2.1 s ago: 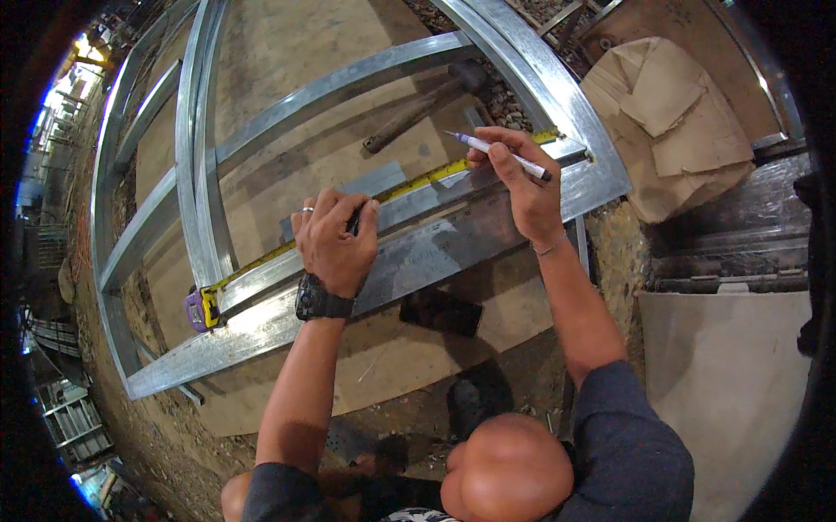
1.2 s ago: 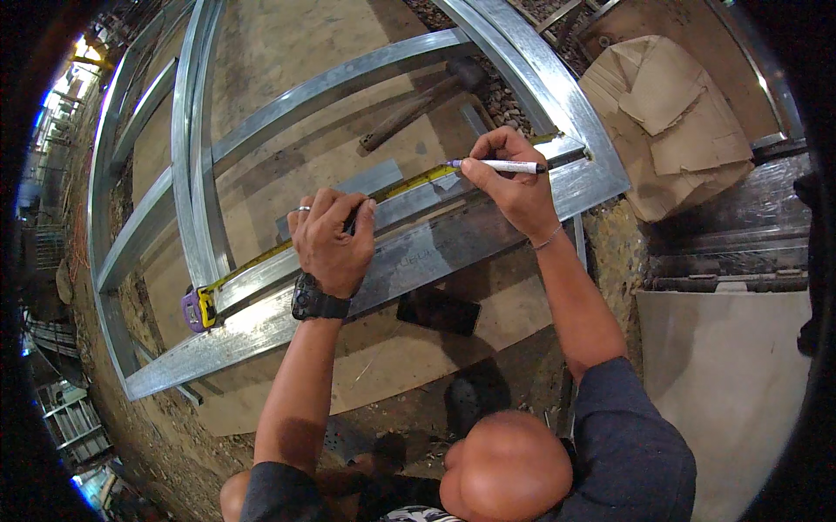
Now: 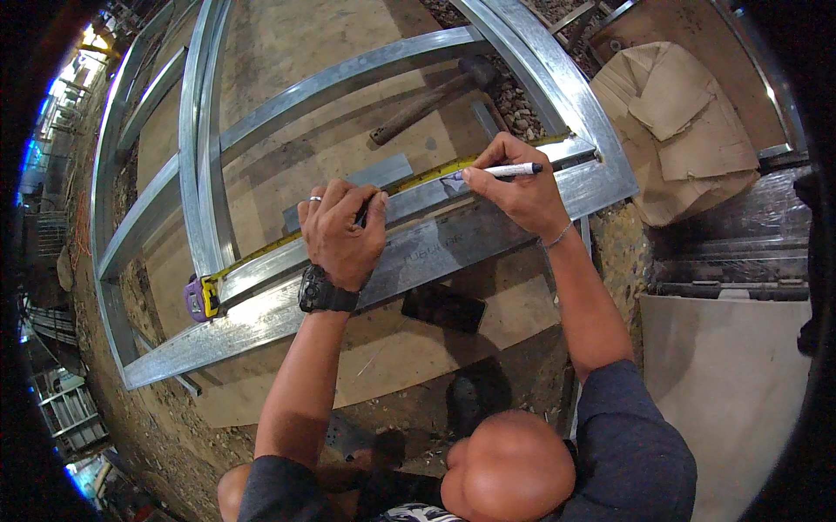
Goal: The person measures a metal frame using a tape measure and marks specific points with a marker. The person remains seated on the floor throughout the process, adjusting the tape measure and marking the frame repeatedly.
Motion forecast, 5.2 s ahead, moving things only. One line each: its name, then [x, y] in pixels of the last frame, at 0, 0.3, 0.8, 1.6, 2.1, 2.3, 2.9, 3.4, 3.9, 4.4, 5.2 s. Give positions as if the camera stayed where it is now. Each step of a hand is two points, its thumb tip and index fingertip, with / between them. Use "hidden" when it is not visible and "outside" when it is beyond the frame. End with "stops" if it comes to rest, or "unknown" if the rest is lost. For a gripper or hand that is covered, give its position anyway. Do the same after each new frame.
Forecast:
white marker pen: [498, 171] [512, 159] [471, 154] [476, 164] [473, 164] [471, 163] [473, 165] [473, 167] [474, 168] [476, 167] [498, 196]
left hand: [379, 198]/[374, 197] [378, 198]/[374, 197] [378, 197]/[373, 196] [360, 203]/[353, 200] [327, 218]/[319, 218] [328, 217]/[321, 218] [327, 220]/[322, 218] [356, 204]/[344, 208] [363, 203]/[353, 203] stops
right hand: [463, 175]/[482, 176] [480, 154]/[488, 157] [466, 158]/[452, 134] [465, 160]/[452, 143] [464, 164]/[450, 146] [463, 163]/[449, 145] [462, 162]/[453, 145] [462, 164]/[450, 147] [462, 164]/[453, 147] [463, 161]/[455, 146] [466, 183]/[477, 170]

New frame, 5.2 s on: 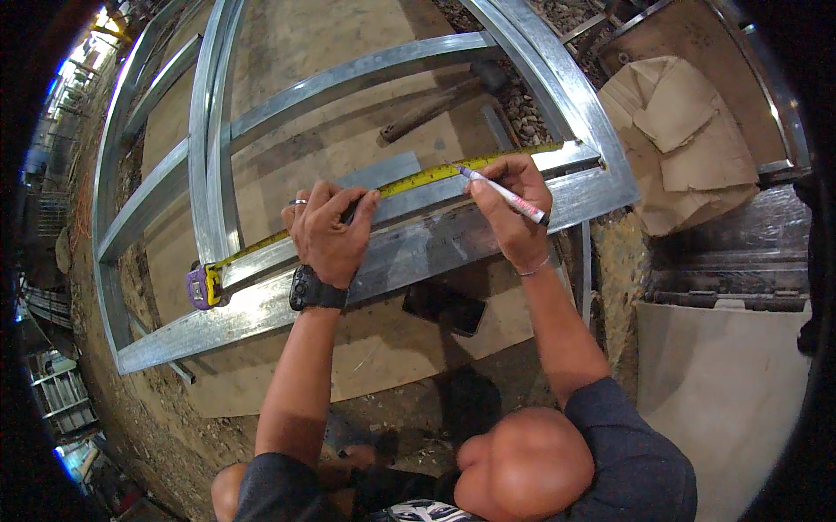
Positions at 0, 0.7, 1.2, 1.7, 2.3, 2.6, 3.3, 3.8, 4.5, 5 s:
white marker pen: [504, 196] [501, 218] [502, 214] [494, 214] [478, 213] [463, 216] [449, 220] [445, 221] stops
right hand: [474, 182]/[485, 170] [466, 197]/[481, 203] [466, 194]/[481, 200] [461, 190]/[476, 197] [446, 195]/[461, 199] [431, 200]/[446, 203] [414, 206]/[430, 208] stops

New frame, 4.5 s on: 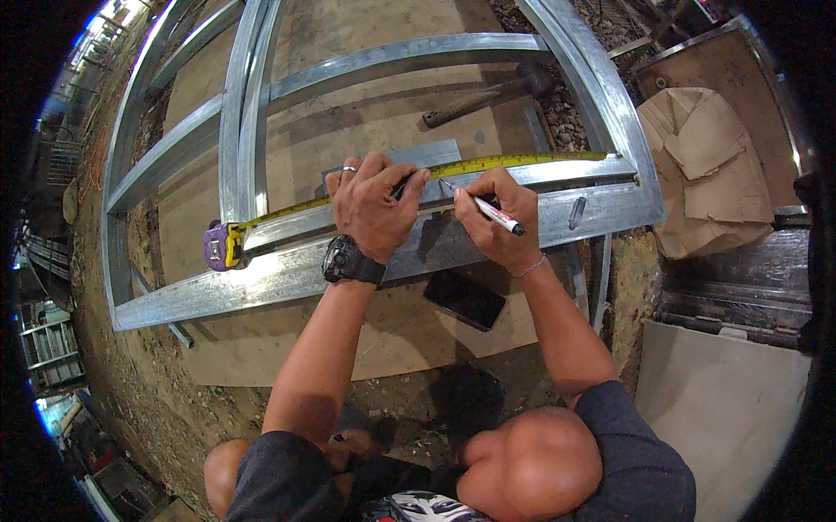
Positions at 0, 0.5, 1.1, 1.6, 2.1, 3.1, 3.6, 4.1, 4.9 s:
white marker pen: [489, 209] [487, 208] [578, 188] [506, 169] [505, 167] [515, 166] [489, 181] [478, 182] [500, 166]
left hand: [424, 176]/[412, 176] [425, 176]/[413, 176] [422, 177]/[412, 176] [424, 177]/[413, 175] [386, 184]/[379, 182] stops
right hand: [456, 194]/[471, 199] [457, 192]/[474, 199] [560, 152]/[561, 134] [486, 164]/[480, 147] [484, 163]/[479, 148] [494, 160]/[490, 135] [453, 166]/[471, 180] [447, 166]/[463, 186] [467, 152]/[472, 157]

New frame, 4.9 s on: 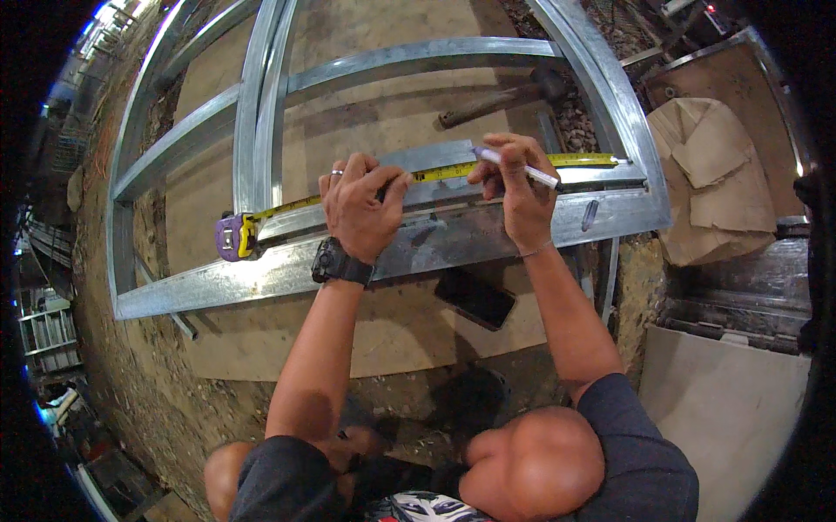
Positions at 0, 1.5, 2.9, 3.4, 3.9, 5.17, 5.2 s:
white marker pen: [519, 167] [497, 171] [486, 213] [482, 216] stops
left hand: [405, 179]/[398, 177] [341, 195]/[335, 194] stops
right hand: [487, 152]/[491, 157] [478, 170]/[472, 154] [451, 192]/[467, 199] [448, 196]/[463, 203] stops

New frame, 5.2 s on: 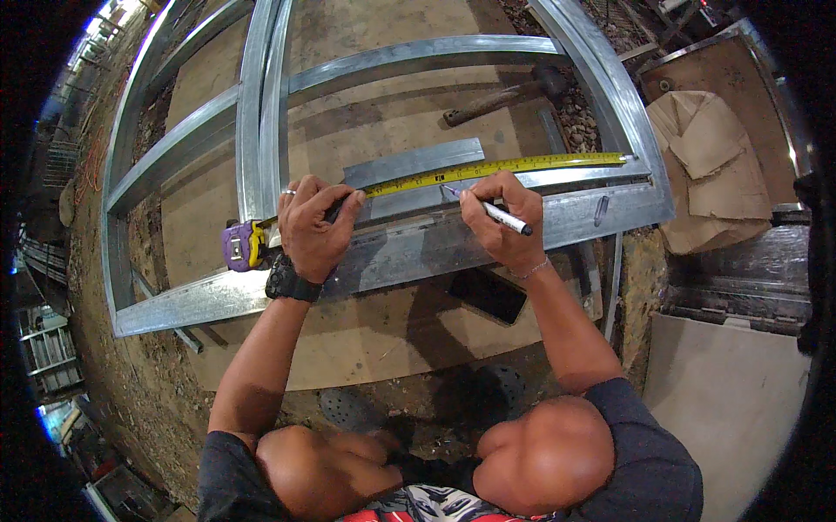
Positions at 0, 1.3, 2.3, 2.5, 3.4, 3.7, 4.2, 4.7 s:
white marker pen: [495, 213] [495, 208] [497, 208] [495, 207] [460, 212] [457, 212] [453, 211] [492, 190]
right hand: [461, 194]/[479, 201] [462, 190]/[479, 197] [464, 188]/[480, 197] [460, 189]/[477, 197] [425, 198]/[443, 203] [421, 199]/[440, 204] [421, 199]/[439, 204] [466, 170]/[468, 168]

